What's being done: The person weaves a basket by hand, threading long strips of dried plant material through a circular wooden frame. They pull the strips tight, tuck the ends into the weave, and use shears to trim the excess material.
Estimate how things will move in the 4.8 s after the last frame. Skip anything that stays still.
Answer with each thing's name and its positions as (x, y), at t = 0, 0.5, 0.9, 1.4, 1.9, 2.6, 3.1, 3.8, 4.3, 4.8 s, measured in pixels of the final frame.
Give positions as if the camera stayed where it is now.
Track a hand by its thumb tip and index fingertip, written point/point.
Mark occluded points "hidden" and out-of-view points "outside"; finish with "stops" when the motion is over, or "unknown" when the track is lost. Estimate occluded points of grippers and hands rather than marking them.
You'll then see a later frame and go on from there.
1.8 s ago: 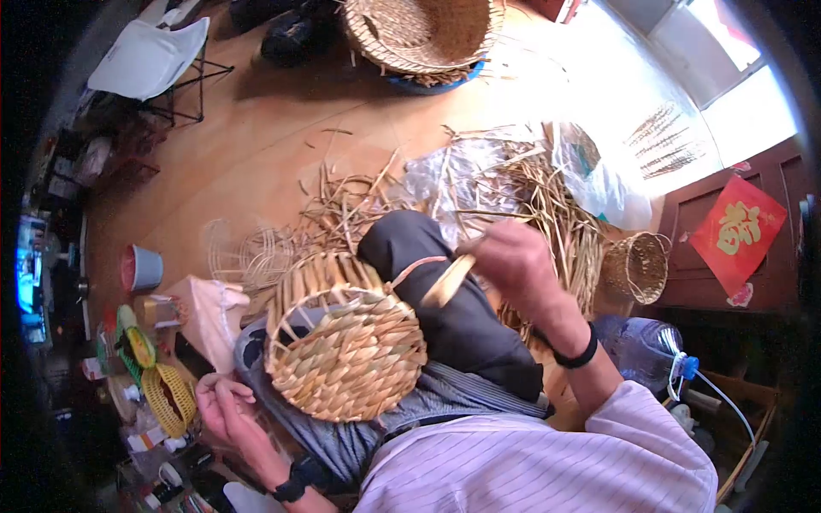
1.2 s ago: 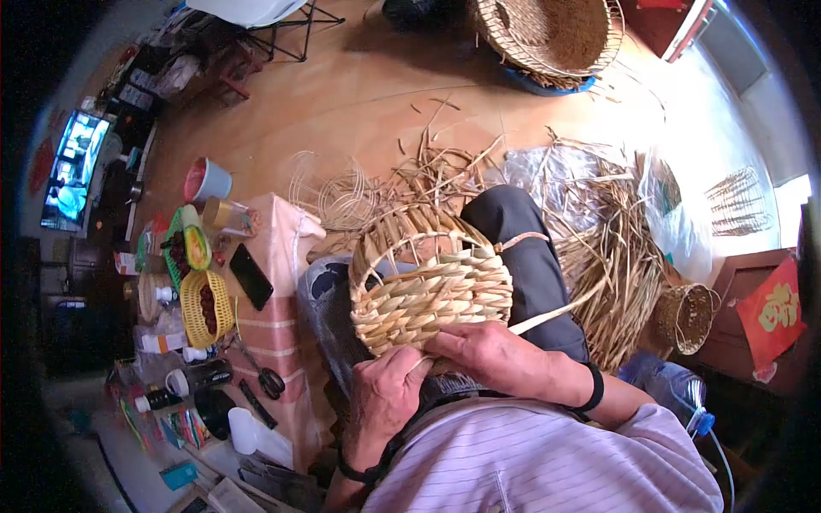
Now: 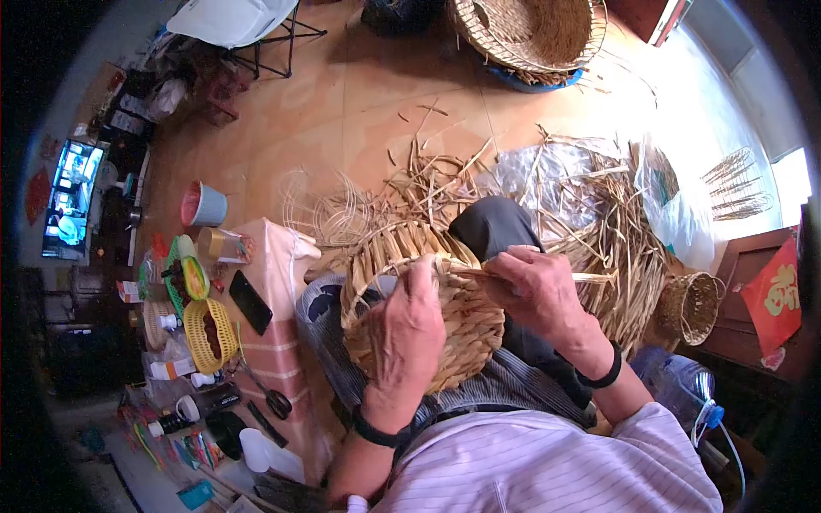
small round woven basket: (421, 308) (414, 305) (413, 311) (411, 313) (407, 312) stops
long flat dried plant strip: (539, 274) (511, 270) (489, 273) (483, 281) (485, 276) (477, 283) (468, 286) (407, 302) (467, 283) (478, 284)
left hand: (431, 285)/(428, 260) (439, 263)/(430, 243) (440, 268)/(432, 246) (443, 289)/(431, 263) (437, 300)/(418, 248) (435, 299)/(430, 274) (420, 303)/(416, 281) (336, 341)/(327, 320) (367, 312)/(358, 288) (383, 315)/(374, 265)
right hand: (488, 290)/(497, 276) (461, 278)/(460, 262) (466, 281)/(460, 274) (472, 295)/(465, 288) (469, 284)/(471, 276) (468, 272)/(476, 267) (472, 286)/(481, 281) (477, 285)/(487, 278) (412, 304)/(412, 283) (423, 303)/(424, 292)

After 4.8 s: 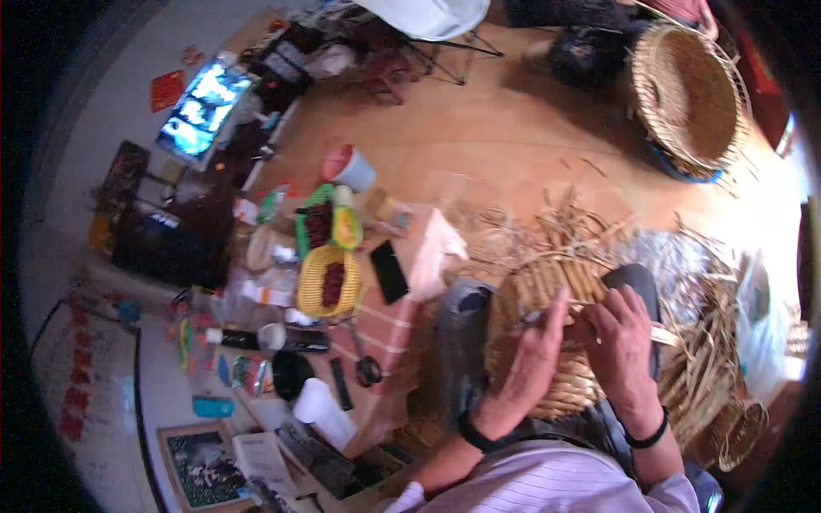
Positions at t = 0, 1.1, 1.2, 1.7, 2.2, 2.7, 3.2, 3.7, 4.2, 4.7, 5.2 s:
long flat dried plant strip: (629, 327) (620, 331) (619, 330) (593, 327) (611, 323) (624, 325) (624, 326) (630, 324) (619, 331) (612, 327) (612, 328)
left hand: (542, 328)/(560, 283) (551, 330)/(548, 317) (551, 333)/(546, 321) (516, 345)/(510, 330) (518, 310)/(507, 292) (506, 337)/(506, 312) (518, 343)/(522, 333) (546, 331)/(546, 331) (544, 334)/(547, 322) (520, 329)/(515, 306) (519, 329)/(513, 305)
right hand: (583, 328)/(589, 319) (577, 324)/(586, 310) (573, 326)/(585, 313) (575, 325)/(589, 312) (550, 327)/(555, 313) (564, 322)/(571, 314) (567, 335)/(573, 326) (578, 330)/(578, 323) (568, 353)/(570, 332) (544, 356)/(544, 337) (545, 347)/(548, 333)

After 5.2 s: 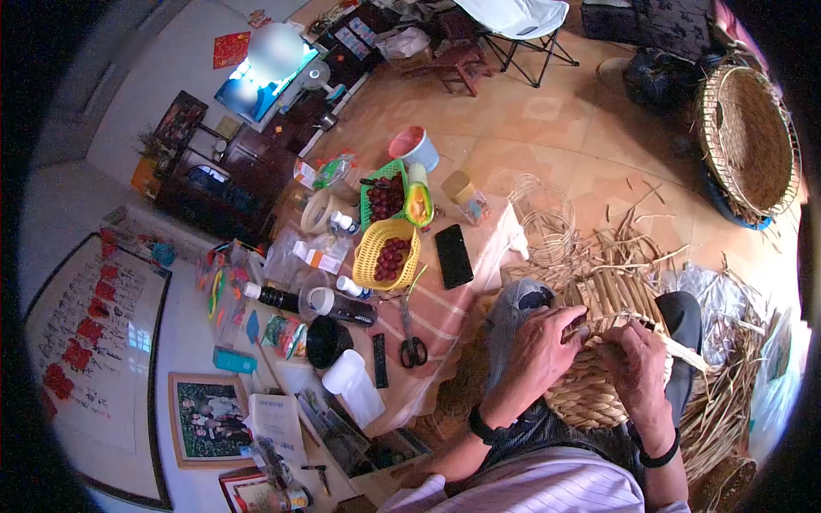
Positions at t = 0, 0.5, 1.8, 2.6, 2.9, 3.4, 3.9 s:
left hand: (580, 334)/(579, 309) (581, 331)/(587, 312) (588, 338)/(587, 313) (575, 311)/(582, 309) (579, 313)/(585, 310) (572, 348)/(559, 318) (570, 351)/(561, 326)
right hand: (605, 354)/(610, 340) (613, 347)/(615, 336) (610, 352)/(607, 333) (592, 360)/(592, 338) stops

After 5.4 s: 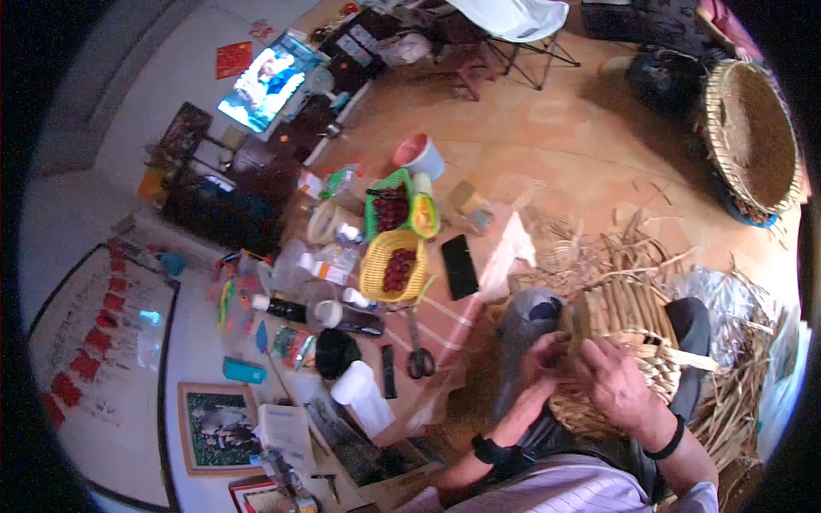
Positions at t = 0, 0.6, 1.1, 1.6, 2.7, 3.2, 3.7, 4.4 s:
left hand: (566, 369)/(559, 333) (570, 368)/(569, 334) (572, 367)/(573, 336) (574, 365)/(574, 334) (576, 375)/(564, 357) (574, 371)/(570, 358) (575, 371)/(571, 349) (577, 374)/(570, 356)
right hand: (579, 386)/(580, 370) (607, 389)/(601, 370) (608, 389)/(603, 369) (600, 389)/(592, 368) (587, 388)/(594, 375) (588, 398)/(590, 374) (590, 391)/(589, 371) (590, 373)/(597, 361)

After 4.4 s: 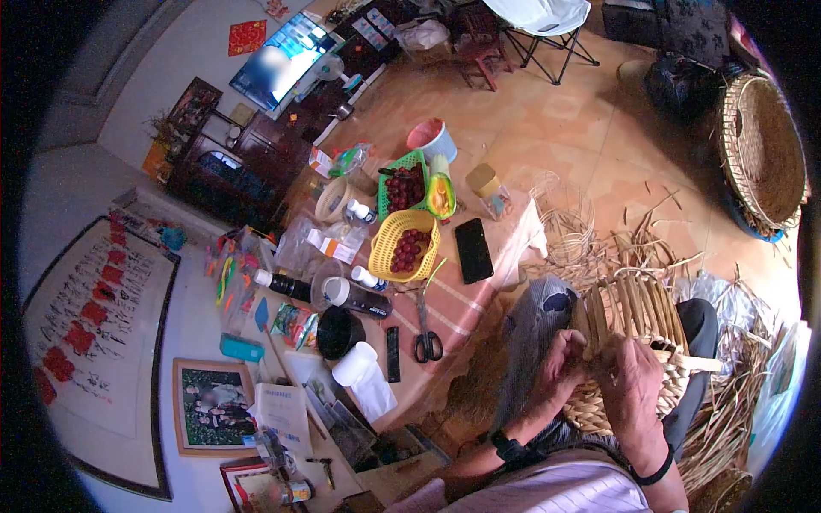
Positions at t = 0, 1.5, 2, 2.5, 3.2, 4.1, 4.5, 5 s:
long flat dried plant strip: (682, 363) (682, 363) (682, 357) (680, 354) (683, 355) (682, 355) (653, 338) (683, 355)
left hand: (591, 367)/(585, 347) (588, 367)/(586, 344) (587, 364)/(585, 340) (578, 346)/(588, 337) (582, 353)/(586, 334) (589, 347)/(586, 332) (576, 347)/(581, 336) (584, 357)/(578, 330)
right hand: (605, 366)/(614, 354) (600, 380)/(597, 363) (603, 371)/(601, 356) (601, 384)/(600, 357) (604, 379)/(601, 360) (608, 374)/(610, 359) (662, 349)/(673, 335) (697, 357)/(706, 355)

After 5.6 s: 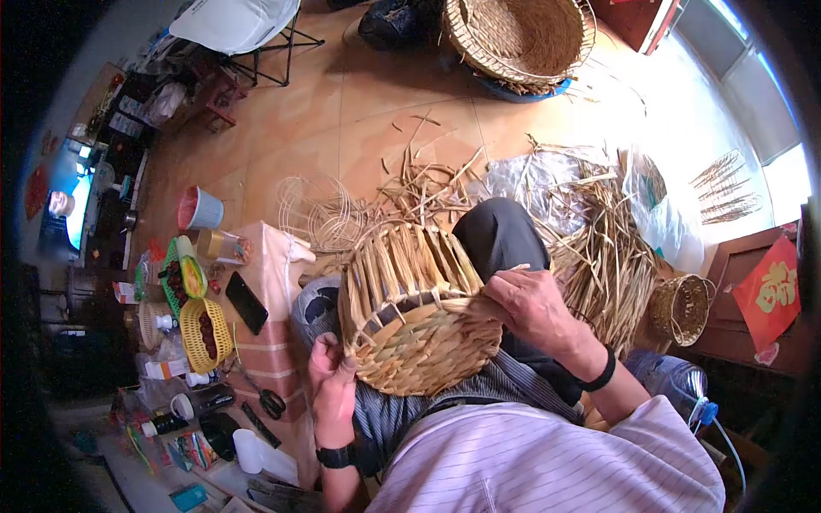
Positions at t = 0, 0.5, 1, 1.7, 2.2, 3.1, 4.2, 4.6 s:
small round woven basket: (419, 310) (421, 306) (412, 315) (400, 318) (403, 320) (409, 312) stops
long flat dried plant strip: (462, 304) (500, 295) (524, 291) (532, 277) (530, 303) (513, 292) (493, 346) (493, 351)
left hand: (355, 358)/(336, 338) (340, 343)/(324, 319) (438, 287)/(434, 274) (439, 294)/(425, 284) (436, 295)/(423, 286) (437, 318)/(440, 292) (445, 315)/(427, 292) (441, 318)/(426, 298)
right hand: (491, 308)/(500, 300) (531, 298)/(542, 293) (605, 315)/(608, 317) (606, 300)/(611, 302) (621, 272)/(623, 268) (575, 192)/(561, 181) (450, 273)/(442, 266) (451, 278)/(450, 270)

